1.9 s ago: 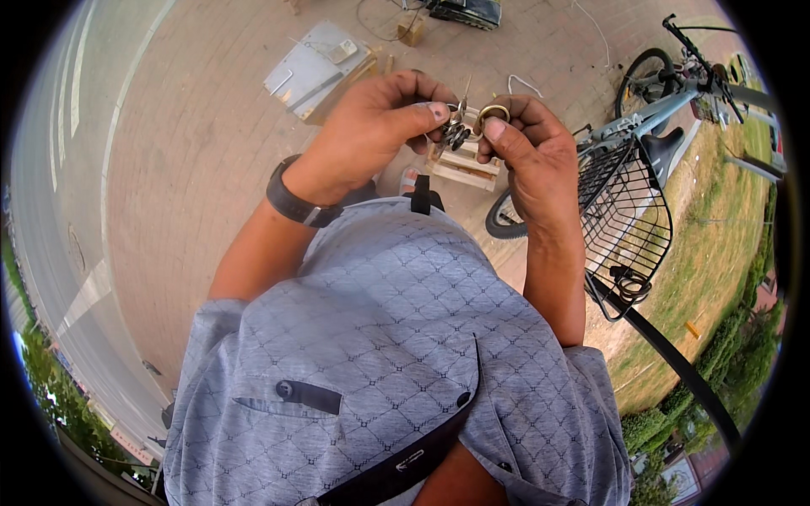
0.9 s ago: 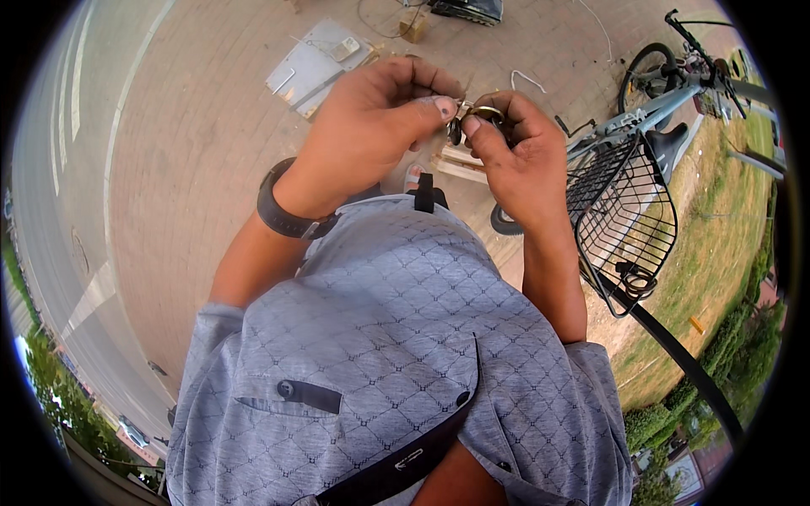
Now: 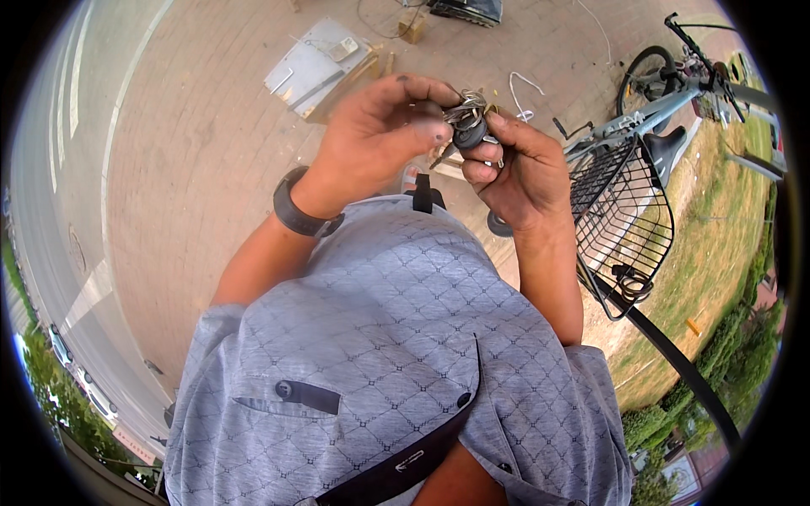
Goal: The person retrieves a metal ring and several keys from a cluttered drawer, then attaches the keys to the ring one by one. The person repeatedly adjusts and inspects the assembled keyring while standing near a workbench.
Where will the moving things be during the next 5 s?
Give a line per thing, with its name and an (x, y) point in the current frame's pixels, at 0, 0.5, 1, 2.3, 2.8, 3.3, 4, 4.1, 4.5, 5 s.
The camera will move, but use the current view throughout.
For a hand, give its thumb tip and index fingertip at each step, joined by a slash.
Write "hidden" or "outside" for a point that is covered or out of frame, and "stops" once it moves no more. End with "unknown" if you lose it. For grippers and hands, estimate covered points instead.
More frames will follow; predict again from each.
bunch of keys on metal rings: (468, 124) (463, 133) (445, 145) (427, 113) (419, 114) (418, 131) (420, 139) (421, 140) (413, 145) (414, 154)
left hand: (441, 131)/(447, 95) (447, 134)/(442, 121) (442, 130)/(433, 121) (413, 96)/(417, 94) (393, 93)/(402, 92) (402, 114)/(409, 114) (407, 134)/(408, 130) (406, 134)/(408, 131) (401, 137)/(398, 136) (407, 150)/(401, 147)
right hand: (500, 112)/(477, 111) (485, 129)/(465, 104) (475, 134)/(470, 120) (467, 116)/(466, 107) (416, 161)/(417, 145) (431, 135)/(428, 107) (447, 129)/(442, 113) (447, 128)/(442, 112) (439, 136)/(429, 117) (430, 124)/(417, 124)

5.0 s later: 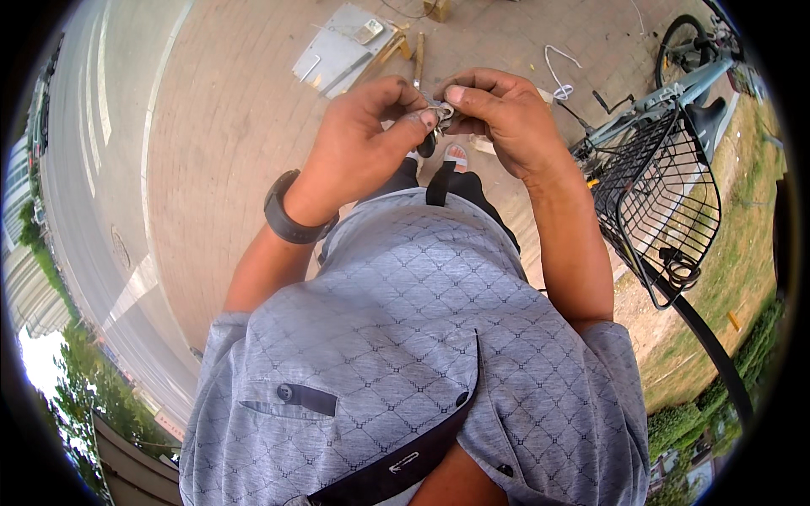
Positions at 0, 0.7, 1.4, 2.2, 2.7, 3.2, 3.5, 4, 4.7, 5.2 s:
bunch of keys on metal rings: (437, 123) (428, 111) (400, 89) (408, 83) (415, 84) (418, 85) (419, 83) (423, 79) (431, 71) (440, 70)
left hand: (427, 119)/(421, 116) (417, 99)/(412, 98) (376, 56)/(387, 62) (390, 59)/(399, 71) (390, 65)/(412, 55) (385, 64)/(417, 58) (384, 61)/(417, 57) (407, 76)/(418, 53) (423, 90)/(412, 54) (426, 84)/(417, 51)
right hand: (450, 90)/(438, 91) (449, 77)/(443, 74) (448, 55)/(447, 47) (451, 76)/(445, 61) (469, 75)/(463, 58) (470, 82)/(468, 64) (467, 80)/(468, 64) (460, 76)/(457, 61) (459, 65)/(446, 41) (475, 55)/(457, 46)

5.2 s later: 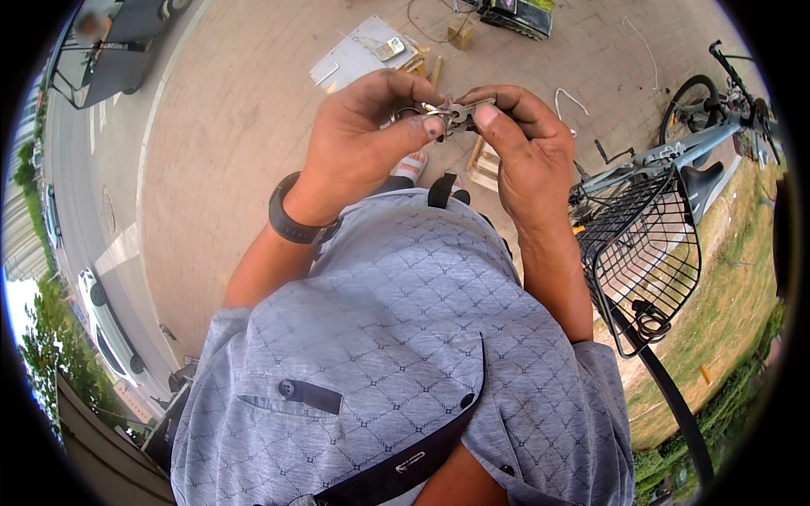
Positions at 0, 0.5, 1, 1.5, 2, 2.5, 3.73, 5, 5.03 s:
bunch of keys on metal rings: (449, 118) (441, 108) (427, 103) (398, 101) (338, 50) (337, 36) (365, 81) (380, 63) (380, 63)
left hand: (435, 128)/(432, 95) (423, 119)/(419, 96) (408, 108)/(401, 89) (381, 88)/(379, 78) (320, 35)/(329, 37) (323, 31)/(333, 30) (347, 81)/(346, 73) (367, 62)/(362, 56) (368, 62)/(361, 56)
right hand: (484, 109)/(469, 98) (479, 108)/(465, 98) (454, 97)/(444, 92) (430, 83)/(416, 87) (356, 26)/(357, 38) (342, 16)/(347, 26) (373, 66)/(372, 69) (390, 53)/(389, 55) (390, 54)/(388, 55)

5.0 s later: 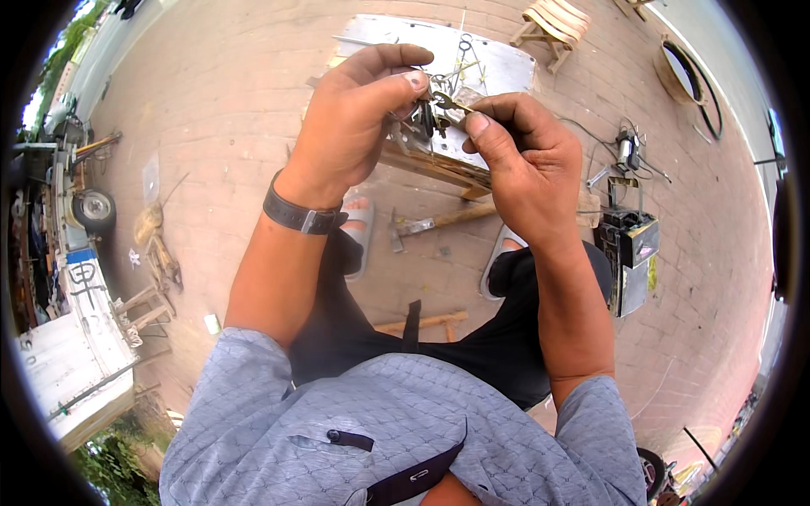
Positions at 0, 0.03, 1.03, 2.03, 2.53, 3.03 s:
bunch of keys on metal rings: (434, 111) (433, 111) (407, 108) (411, 115) (416, 115) (429, 114)
left hand: (415, 75)/(428, 57) (414, 77)/(427, 56) (385, 84)/(400, 51) (396, 81)/(409, 64) (402, 80)/(416, 63) (416, 91)/(424, 69)
right hand: (478, 120)/(472, 121) (476, 121)/(469, 120) (429, 104)/(421, 98) (433, 101)/(426, 102) (440, 98)/(432, 92) (455, 96)/(440, 88)

